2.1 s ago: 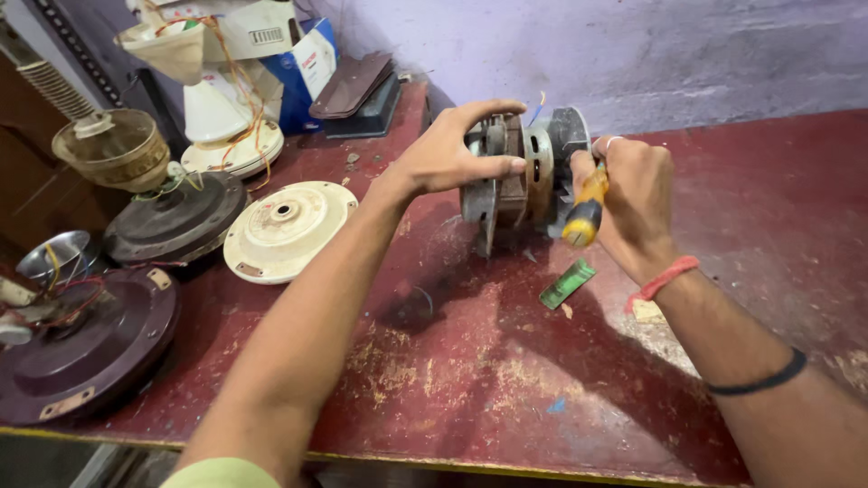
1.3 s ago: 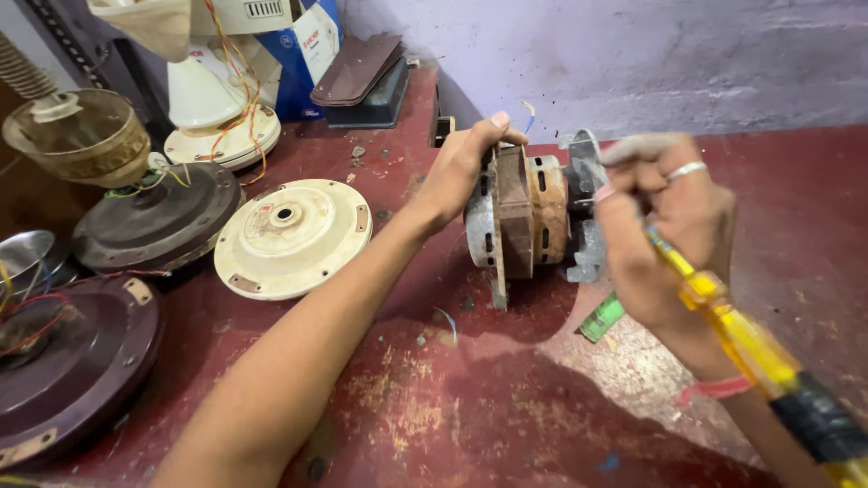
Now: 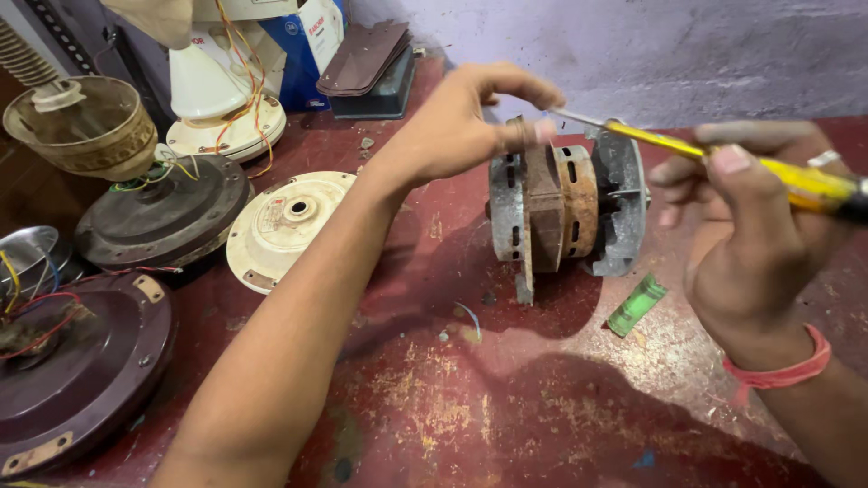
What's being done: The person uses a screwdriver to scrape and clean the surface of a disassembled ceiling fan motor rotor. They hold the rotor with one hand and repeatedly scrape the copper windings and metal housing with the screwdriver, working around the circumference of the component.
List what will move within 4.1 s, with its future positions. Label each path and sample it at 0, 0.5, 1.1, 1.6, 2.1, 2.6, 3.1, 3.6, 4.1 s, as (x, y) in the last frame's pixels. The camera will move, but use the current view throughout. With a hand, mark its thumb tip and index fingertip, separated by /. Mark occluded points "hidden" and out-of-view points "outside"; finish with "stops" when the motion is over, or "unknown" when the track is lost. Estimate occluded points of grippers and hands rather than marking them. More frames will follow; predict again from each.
yellow-handled screwdriver: (739, 164) (681, 281) (638, 263) (606, 314) (623, 274) (608, 292) (622, 309) (612, 313) (621, 323)
left hand: (554, 139)/(561, 101) (534, 223)/(549, 111) stops
right hand: (734, 157)/(716, 152) (648, 254)/(648, 249) (609, 223)/(618, 243) (574, 245)/(576, 260) (593, 243)/(598, 245) (573, 250)/(583, 247) (578, 255)/(583, 251) (571, 273)/(576, 254) (568, 270)/(576, 258)

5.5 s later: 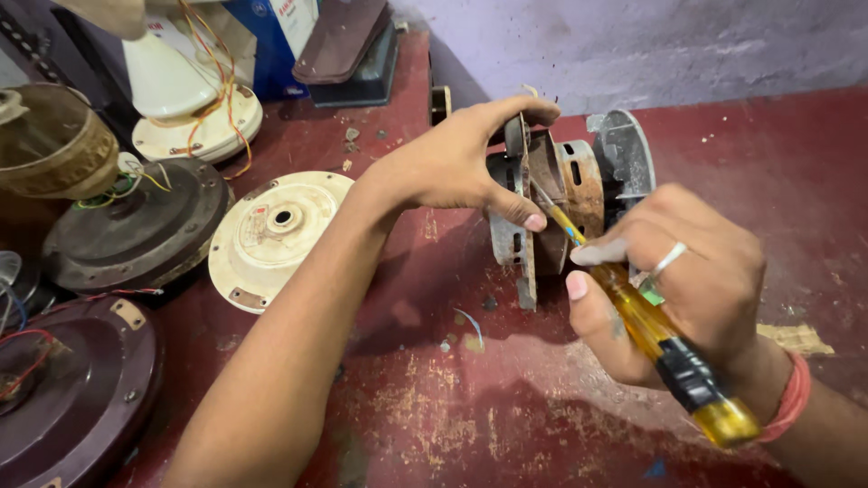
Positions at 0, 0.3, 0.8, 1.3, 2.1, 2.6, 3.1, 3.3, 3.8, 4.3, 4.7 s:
yellow-handled screwdriver: (629, 301) (613, 312) (608, 207) (617, 244) (625, 245) (620, 277) (642, 321) (617, 289) (634, 318) (645, 340) (641, 341)
rusty fan motor with grey impeller: (563, 197) (570, 177) (576, 139) (587, 144) (588, 167) (586, 173) stops
left hand: (534, 231)/(555, 114) (536, 230)/(572, 100) (542, 192)/(557, 83) (570, 198)/(563, 86) (565, 221)/(558, 114) (573, 231)/(559, 120) (573, 234)/(561, 121) (574, 237)/(562, 121) (573, 246)/(565, 119) (579, 240)/(564, 121) (577, 235)/(563, 121)
right hand: (592, 268)/(605, 261) (565, 263)/(585, 249) (571, 191)/(583, 147) (577, 208)/(596, 158) (571, 209)/(589, 171) (590, 252)/(604, 211) (585, 264)/(601, 217) (587, 265)/(601, 225) (589, 283)/(606, 243) (594, 280)/(607, 246) (596, 289)/(610, 255)

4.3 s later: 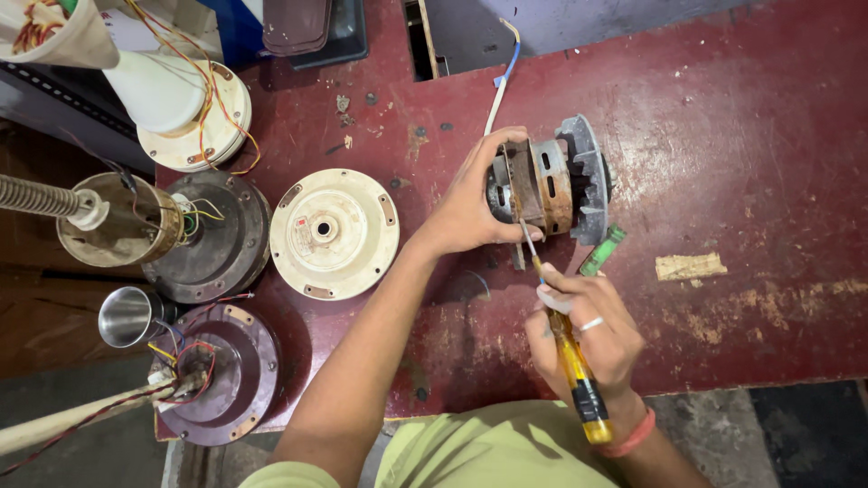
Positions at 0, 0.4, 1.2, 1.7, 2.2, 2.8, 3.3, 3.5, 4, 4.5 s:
yellow-handled screwdriver: (563, 339) (562, 335) (553, 324) (556, 329) (555, 309) (550, 289) (554, 297) (552, 294) (621, 264) (593, 305)
left hand: (537, 234)/(521, 132) (536, 228)/(520, 131) (537, 230)/(519, 133) (536, 227)/(518, 132) (537, 227)/(519, 132) (531, 220)/(516, 127) (530, 219)/(517, 129) (531, 220)/(517, 127) (536, 225)/(504, 112) (540, 222)/(547, 208)
right hand: (540, 296)/(545, 286) (542, 298)/(548, 284) (532, 290)/(543, 281) (529, 282)/(538, 270) (533, 283)/(542, 271) (528, 265)/(537, 251) (527, 258)/(536, 248) (526, 260)/(537, 251) (574, 235)/(577, 227) (595, 263)/(587, 240)

